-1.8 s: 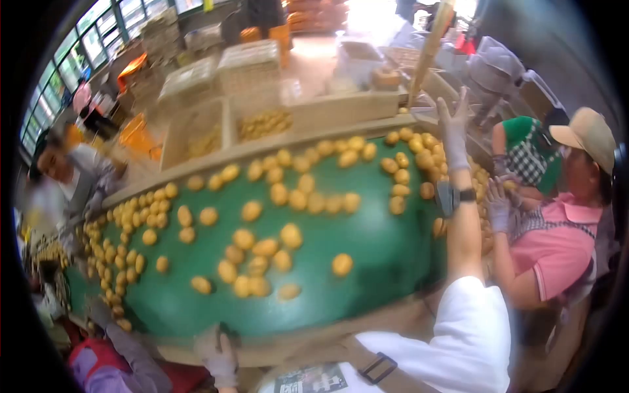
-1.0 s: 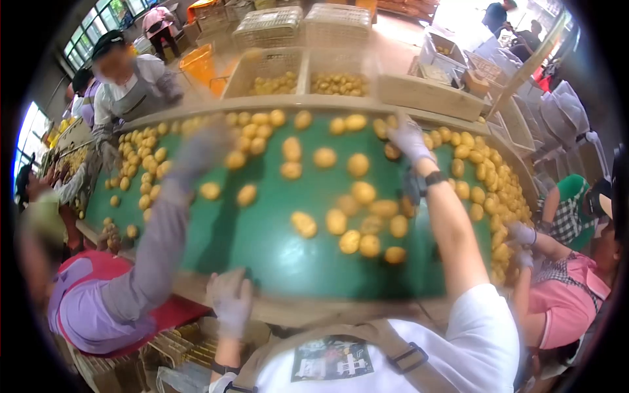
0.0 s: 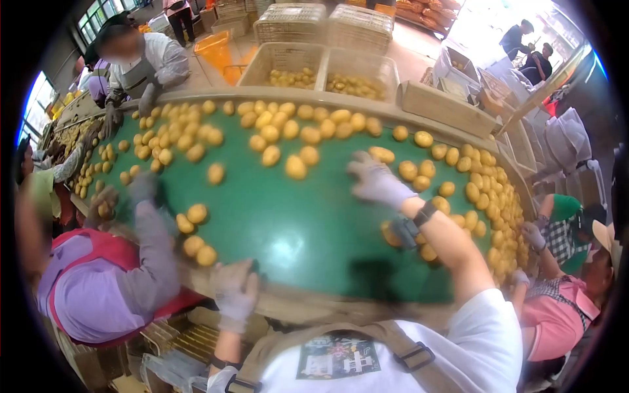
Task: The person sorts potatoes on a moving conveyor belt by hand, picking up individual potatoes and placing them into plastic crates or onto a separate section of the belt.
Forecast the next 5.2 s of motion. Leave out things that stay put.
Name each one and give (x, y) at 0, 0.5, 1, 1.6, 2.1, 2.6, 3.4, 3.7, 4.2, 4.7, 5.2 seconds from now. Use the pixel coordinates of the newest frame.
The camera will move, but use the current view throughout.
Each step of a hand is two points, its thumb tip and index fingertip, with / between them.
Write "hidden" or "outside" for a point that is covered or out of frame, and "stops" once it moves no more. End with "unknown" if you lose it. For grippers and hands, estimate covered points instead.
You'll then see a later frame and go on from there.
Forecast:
handful of yellow potatoes: hidden hidden (423, 162) (580, 220) hidden hidden hidden hidden hidden hidden hidden
left hand: (252, 276)/(250, 263) (252, 274)/(252, 263) (270, 260)/(271, 248) (418, 174)/(425, 160) (489, 190)/(496, 158) (433, 238)/(445, 203) (236, 277)/(229, 256) (222, 267)/(220, 254) (219, 269)/(217, 257) (224, 264)/(219, 250) (238, 262)/(232, 244)
right hand: (359, 184)/(350, 169) (411, 181)/(411, 159) (419, 169)/(419, 159) (564, 220)/(578, 211) (508, 196)/(505, 168) (521, 170)/(527, 162) (346, 257)/(336, 240) (430, 236)/(441, 210) (386, 128)/(403, 109) (301, 281)/(286, 253) (372, 250)/(371, 220)

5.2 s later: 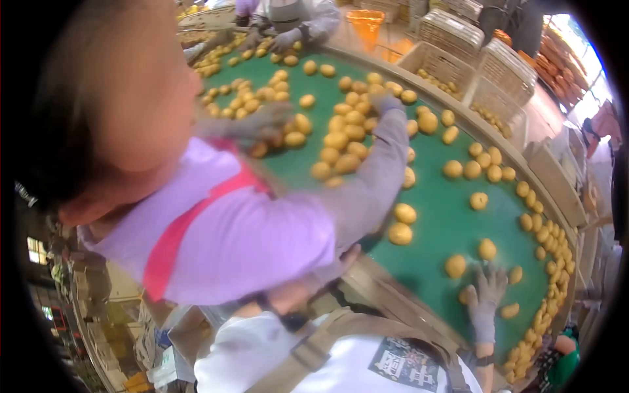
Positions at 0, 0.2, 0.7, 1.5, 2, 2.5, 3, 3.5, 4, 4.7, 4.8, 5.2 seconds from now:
yellow potato: hidden hidden hidden hidden hidden hidden (475, 256) (544, 280) hidden hidden hidden hidden
left hand: (375, 251)/(378, 233) (379, 250)/(383, 232) (356, 236)/(356, 218) (351, 222)/(350, 207) (352, 224)/(354, 210) (348, 225)/(349, 214) (393, 244)/(399, 221) (465, 231)/(481, 224) (412, 219)/(426, 203) (343, 191)/(371, 201) (337, 191)/(362, 202) (339, 252)/(362, 232)
right hand: (471, 290)/(482, 268) (466, 286)/(479, 261) (483, 206)/(494, 185) (452, 150)/(452, 133) (465, 138)/(460, 120) (460, 256)/(472, 221) (466, 260)/(478, 246) (537, 280)/(552, 267) (575, 268)/(583, 268) (447, 208)/(458, 184) (409, 215)/(417, 182) (457, 147)/(464, 124)

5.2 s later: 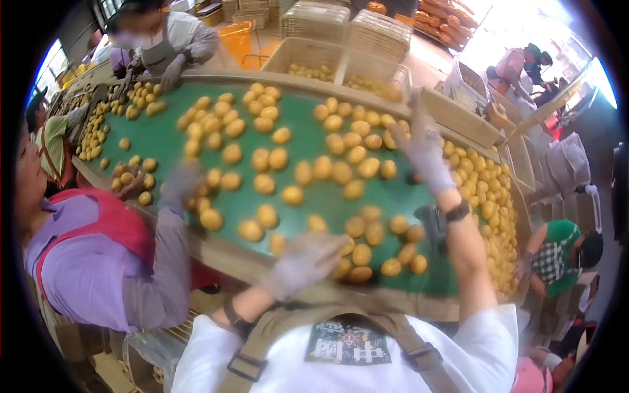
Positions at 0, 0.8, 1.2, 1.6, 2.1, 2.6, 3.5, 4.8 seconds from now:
handful of yellow potatoes: hidden hidden hidden hidden hidden (349, 164) (546, 131) hidden
left hand: (336, 263)/(347, 239) (324, 255)/(347, 232) (310, 252)/(328, 241) (228, 211)/(234, 196) (213, 186)/(215, 162) (281, 246)/(294, 222) (262, 235)/(269, 213) (216, 218)/(224, 206)
right hand: (390, 142)/(392, 122) (484, 198)/(483, 197) (441, 165)/(439, 158) (261, 163)/(267, 139) (341, 111)/(350, 100) (340, 176)/(351, 151) (528, 140)/(541, 141) (259, 162)/(267, 143)

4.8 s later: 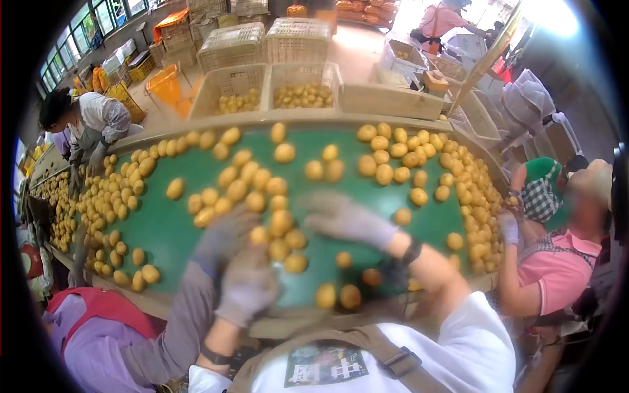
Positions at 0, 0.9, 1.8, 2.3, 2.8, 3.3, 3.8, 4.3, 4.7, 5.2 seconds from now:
handful of yellow potatoes: hidden (321, 174) (436, 172) hidden hidden hidden hidden hidden hidden hidden
yellow potato: hidden hidden hidden hidden hidden hidden hidden (302, 198) (543, 143) hidden
left hand: (275, 286)/(277, 272) (242, 300)/(230, 279) (238, 305)/(229, 288) (242, 306)/(235, 292) (240, 298)/(238, 284) (329, 248)/(341, 225) (350, 244)/(352, 223) (212, 256)/(206, 240) (210, 296)/(191, 272) (261, 297)/(255, 273)
right hand: (309, 225)/(303, 203) (315, 185)/(318, 161) (412, 188)/(432, 159) (425, 162)/(432, 148) (424, 207)/(433, 196) (432, 146)/(432, 144) (413, 152)/(420, 146) (303, 225)/(300, 193) (514, 132)/(531, 123) (322, 196)/(331, 172)

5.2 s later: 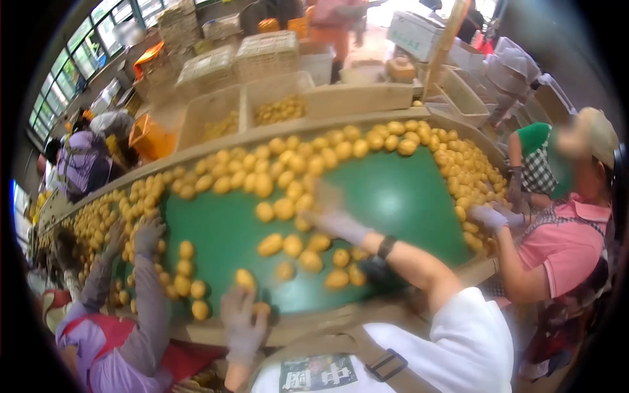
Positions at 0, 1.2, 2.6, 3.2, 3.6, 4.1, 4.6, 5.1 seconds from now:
yellow potato: hidden hidden hidden hidden hidden (389, 178) (525, 121) hidden
left hand: (262, 314)/(253, 291) (189, 294)/(181, 277) (273, 330)/(267, 305) (293, 321)/(289, 295) (243, 320)/(236, 298) (283, 311)/(281, 286) (263, 323)/(258, 300) (262, 328)/(256, 306)
right hand: (305, 210)/(312, 185) (235, 251)/(224, 232) (502, 165)/(533, 140) (338, 193)/(350, 172) (349, 151)/(352, 137) (389, 187)/(385, 170) (510, 110)/(518, 100) (333, 213)/(333, 185)

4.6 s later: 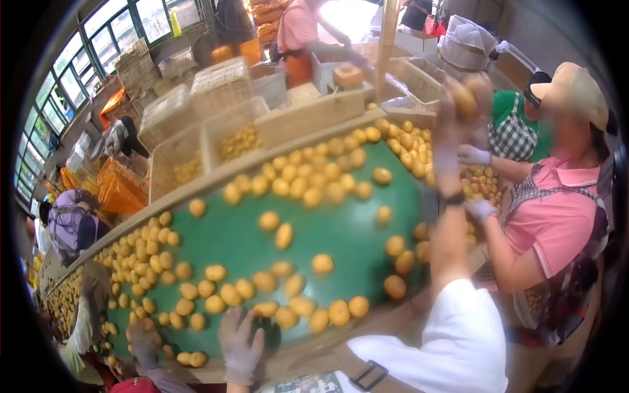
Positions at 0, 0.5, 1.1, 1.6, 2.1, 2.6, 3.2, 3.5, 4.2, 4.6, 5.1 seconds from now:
yellow potato: hidden hidden hidden hidden (272, 228) (455, 110) hidden hidden hidden hidden hidden
left hand: (260, 334)/(252, 315) (260, 338)/(251, 320) (244, 351)/(235, 342) (238, 357)/(227, 346) (232, 361)/(215, 348) (235, 359)/(220, 346) (235, 359)/(220, 345) (233, 356)/(218, 343) (223, 356)/(207, 343) (232, 355)/(217, 342) (224, 355)/(211, 343)
right hand: (442, 94)/(454, 81) (301, 227)/(298, 201) (271, 291)/(260, 269) (349, 263)/(352, 231) (278, 242)/(270, 232) (417, 136)/(433, 111) (322, 152)/(323, 145) (293, 196)/(285, 175) (365, 149)/(366, 143) (277, 203)/(280, 193) (250, 175)/(254, 168)

